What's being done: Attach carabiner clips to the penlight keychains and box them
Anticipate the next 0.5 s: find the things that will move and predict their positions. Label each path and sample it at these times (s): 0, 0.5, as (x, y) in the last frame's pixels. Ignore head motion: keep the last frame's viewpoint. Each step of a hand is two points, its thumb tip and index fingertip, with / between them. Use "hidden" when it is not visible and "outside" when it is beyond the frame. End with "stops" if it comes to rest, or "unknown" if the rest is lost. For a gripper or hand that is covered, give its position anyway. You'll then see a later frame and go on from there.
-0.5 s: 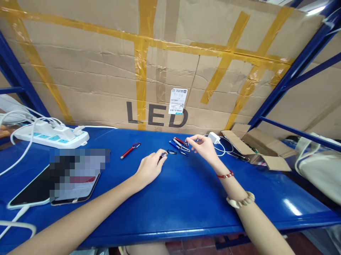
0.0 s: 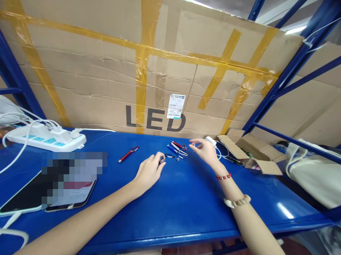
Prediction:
right hand: (190, 146)/(190, 143) (181, 157)/(178, 147)

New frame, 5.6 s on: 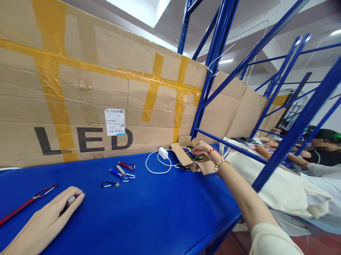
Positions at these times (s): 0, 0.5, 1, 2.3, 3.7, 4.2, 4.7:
black penlight body: (68, 203) (69, 202) (66, 202) (81, 204) (80, 201) (78, 201) (78, 209)
left hand: (85, 196)/(83, 197) (86, 195)/(83, 198) (80, 193)/(79, 200) (82, 210)/(83, 211) (81, 205)/(87, 202) (79, 205)/(89, 198) (77, 212)/(89, 203)

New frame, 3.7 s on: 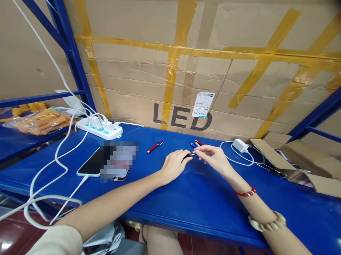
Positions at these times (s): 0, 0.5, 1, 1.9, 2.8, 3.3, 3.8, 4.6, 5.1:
right hand: (195, 152)/(194, 151) (195, 155)/(193, 154) (194, 161)/(193, 162) (197, 160)/(195, 160) (191, 160)/(195, 164) (193, 156)/(195, 162) (197, 158)/(194, 153) (194, 161)/(195, 161) (192, 158)/(197, 163)

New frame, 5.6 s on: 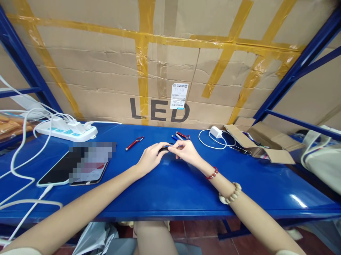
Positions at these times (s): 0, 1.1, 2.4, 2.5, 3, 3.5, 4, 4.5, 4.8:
left hand: (167, 151)/(170, 147) (168, 151)/(170, 153) (167, 152)/(166, 154) (167, 152)/(166, 153) (167, 151)/(170, 149) (167, 150)/(170, 147) (166, 148)/(169, 150) (167, 153)/(166, 154) (166, 153)/(166, 155)
right hand: (167, 148)/(171, 152) (172, 151)/(170, 150) (168, 151)/(173, 154) (167, 151)/(173, 154) (167, 149)/(171, 153) (168, 147)/(172, 151) (171, 148)/(169, 146) (170, 153)/(170, 152) (169, 154)/(171, 154)

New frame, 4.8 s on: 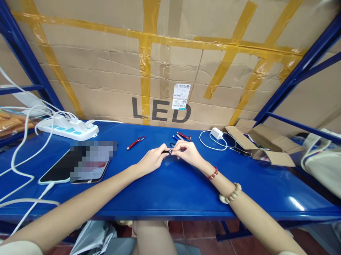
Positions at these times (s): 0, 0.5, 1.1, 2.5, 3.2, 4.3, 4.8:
left hand: (168, 153)/(168, 155) (168, 152)/(169, 152) (169, 151)/(173, 148) (168, 152)/(168, 152) (167, 149)/(169, 146) (167, 151)/(168, 149) (168, 152)/(167, 150)

